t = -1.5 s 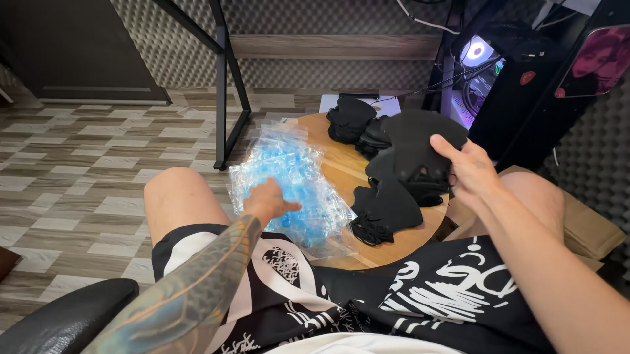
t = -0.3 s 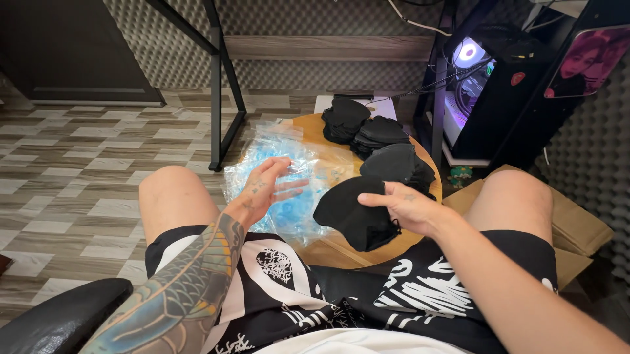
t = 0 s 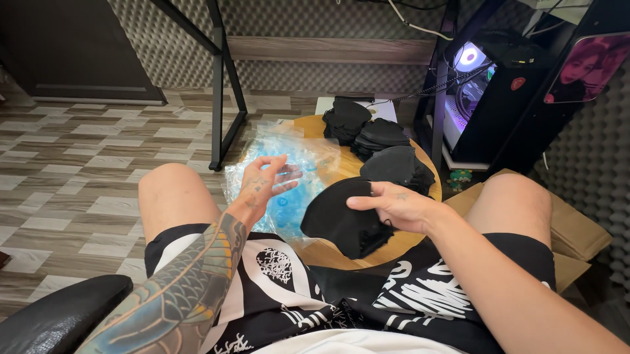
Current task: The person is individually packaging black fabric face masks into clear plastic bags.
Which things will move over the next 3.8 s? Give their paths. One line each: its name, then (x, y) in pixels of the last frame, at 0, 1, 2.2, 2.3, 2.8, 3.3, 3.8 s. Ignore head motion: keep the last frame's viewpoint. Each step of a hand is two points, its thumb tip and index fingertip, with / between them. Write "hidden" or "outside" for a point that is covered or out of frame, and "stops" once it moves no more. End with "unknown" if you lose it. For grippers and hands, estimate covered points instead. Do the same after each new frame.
stack of black fabric face masks: (344, 216) (358, 202) (382, 97) (381, 93) (384, 100) (382, 93) (361, 88)
clear plastic bag: (300, 171) (332, 163) (339, 170) (337, 173) (340, 175) (332, 171) (344, 155)
left hand: (285, 157)/(283, 162) (324, 165)/(324, 141) (336, 152)/(341, 123) (333, 155)/(343, 118) (338, 140)/(346, 116) (313, 117)/(332, 111) (326, 123)/(340, 111)
right hand: (356, 204)/(348, 193) (365, 190)/(364, 178) (376, 87)/(365, 82) (381, 78)/(374, 77) (385, 87)/(373, 82) (384, 83)/(379, 77) (362, 79)/(372, 73)

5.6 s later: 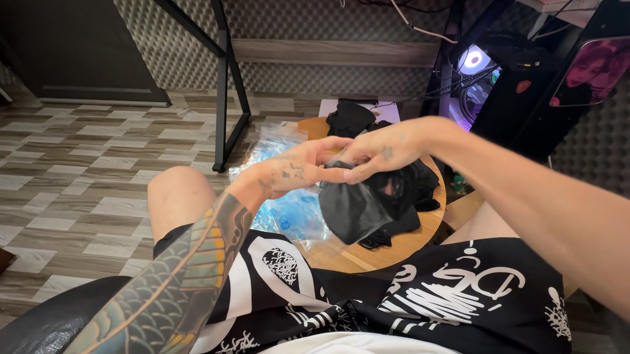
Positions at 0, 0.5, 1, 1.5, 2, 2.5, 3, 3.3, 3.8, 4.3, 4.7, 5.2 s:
stack of black fabric face masks: (360, 200) (354, 210) (361, 214) (361, 213) (359, 202) (349, 194) (348, 189) (350, 182) (354, 185) (356, 156) stops
clear plastic bag: (357, 200) (357, 205) (362, 204) (363, 201) (360, 192) (351, 184) (349, 178) (350, 174) (356, 177) (355, 144) (360, 144) (357, 138)
left hand: (356, 177)/(357, 146) (367, 176)/(367, 159) (370, 197)/(361, 152) (367, 205)/(351, 144) (358, 200)/(344, 144) (353, 183)/(351, 149) (352, 167)/(351, 138) (356, 164)/(355, 134) (356, 161)/(354, 155) (353, 133)/(354, 129) (366, 105)/(367, 104) (347, 103)/(349, 100)
right hand: (345, 176)/(369, 179) (345, 182)/(360, 185) (348, 186)/(356, 196) (353, 183)/(345, 185) (365, 120)/(368, 151) (375, 145)/(366, 149) (378, 136)/(374, 146) (360, 139)/(354, 131) (352, 138)/(335, 138) (412, 84)/(429, 65) (359, 114)/(354, 117) (388, 108)/(387, 110)

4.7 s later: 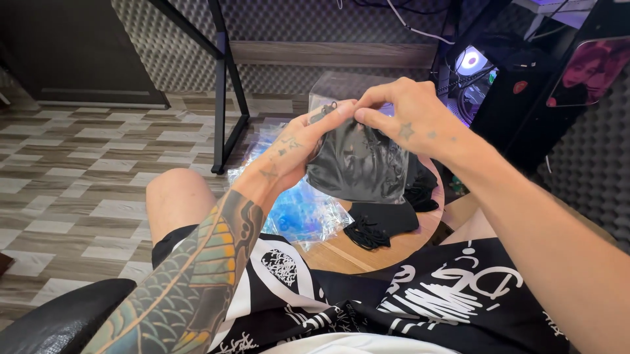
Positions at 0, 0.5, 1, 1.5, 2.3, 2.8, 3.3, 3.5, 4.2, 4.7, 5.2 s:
stack of black fabric face masks: (356, 157) (355, 153) (359, 157) (363, 159) (365, 164) (353, 159) (358, 193) (356, 181) (344, 168) (373, 165) (413, 171)
clear plastic bag: (356, 144) (354, 138) (360, 146) (367, 154) (365, 158) (355, 153) (358, 189) (355, 176) (344, 163) (373, 160) (414, 169)
left hand: (362, 106)/(363, 105) (343, 104)/(346, 100) (327, 112)/(335, 100) (317, 109)/(337, 98) (342, 126)/(335, 111) (352, 120)/(348, 116) (352, 179)/(344, 173) (343, 177)/(335, 163) (332, 172)/(324, 164) (281, 183)/(274, 183) (289, 219)/(267, 201)
right hand: (356, 114)/(351, 118) (384, 108)/(384, 110) (388, 109)/(381, 101) (404, 110)/(398, 103) (398, 121)/(400, 111) (380, 122)/(378, 111) (370, 172)/(367, 163) (365, 157)/(367, 154) (367, 182)/(366, 179) (397, 176)/(394, 169) (433, 180)/(441, 172)

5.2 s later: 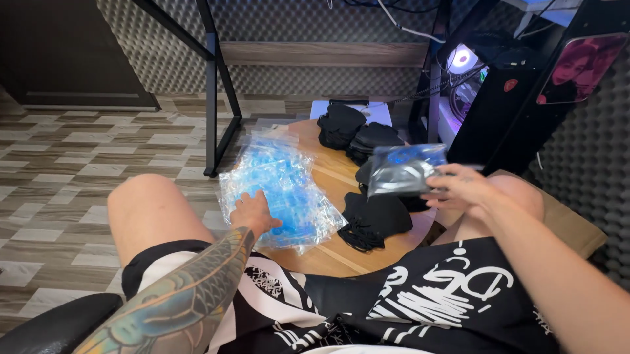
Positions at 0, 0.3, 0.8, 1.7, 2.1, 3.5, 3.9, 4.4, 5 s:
stack of black fabric face masks: (406, 171) (373, 177) (519, 163) hidden hidden hidden hidden hidden hidden
clear plastic bag: (407, 169) (373, 175) (519, 163) hidden hidden hidden hidden hidden hidden
left hand: (282, 222)/(260, 204) (279, 222)/(245, 204) (264, 222)/(226, 205) (270, 213)/(266, 210) (268, 217)/(247, 201) (311, 192)/(313, 191) (317, 200)/(317, 195) (315, 200)/(317, 194) (325, 196)/(326, 200)
right hand: (426, 180)/(434, 171) (388, 183)/(396, 174) (551, 173)/(549, 166) (425, 147)/(423, 141) (384, 214)/(409, 197) (398, 209)/(410, 204) (393, 216)/(407, 205) (404, 184)/(405, 182) (355, 192)/(363, 189)

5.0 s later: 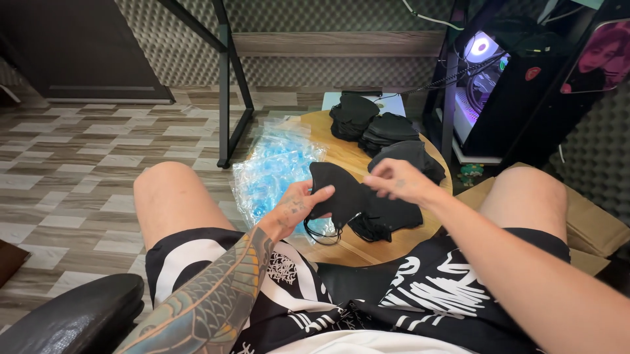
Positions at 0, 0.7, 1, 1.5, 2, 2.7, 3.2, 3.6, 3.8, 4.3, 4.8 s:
left hand: (337, 186)/(337, 190) (334, 183)/(335, 190) (331, 181)/(331, 186) (319, 152)/(334, 178) (331, 176)/(334, 179) (330, 178)/(333, 183) (324, 171)/(318, 181) (317, 166)/(319, 177) (328, 168)/(330, 177) (329, 179)/(331, 187) (326, 182)/(330, 190)
right hand: (366, 182)/(374, 180) (407, 204)/(419, 196) (418, 159)/(419, 160) (358, 174)/(360, 170) (394, 187)/(401, 188) (414, 207)/(421, 210) (382, 163)/(382, 160) (374, 177)/(372, 175) (363, 186)/(362, 183) (385, 194)/(392, 195) (399, 215)/(411, 210)

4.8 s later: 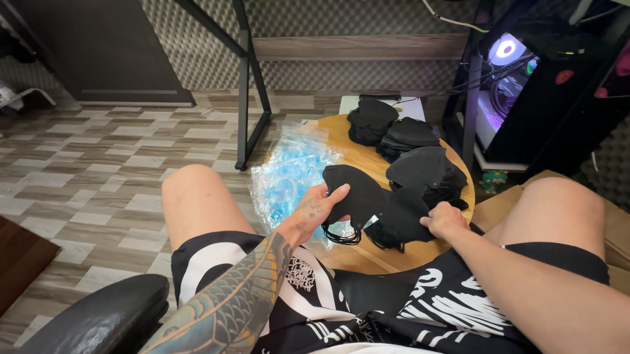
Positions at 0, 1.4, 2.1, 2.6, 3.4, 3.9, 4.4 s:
bunch of black face masks with ear loops: (354, 196) (357, 194) (358, 193) (363, 180) (383, 132) (380, 128) (377, 126)
left hand: (347, 187)/(349, 195) (350, 187)/(353, 192) (355, 185)/(356, 191) (356, 172)/(357, 180) (384, 123)/(385, 126) (380, 120)/(380, 126) (376, 118)/(378, 125)
right hand: (419, 221)/(432, 217) (409, 195)/(420, 196) (426, 215)/(435, 210) (443, 185)/(448, 181) (415, 108)/(422, 112) unknown

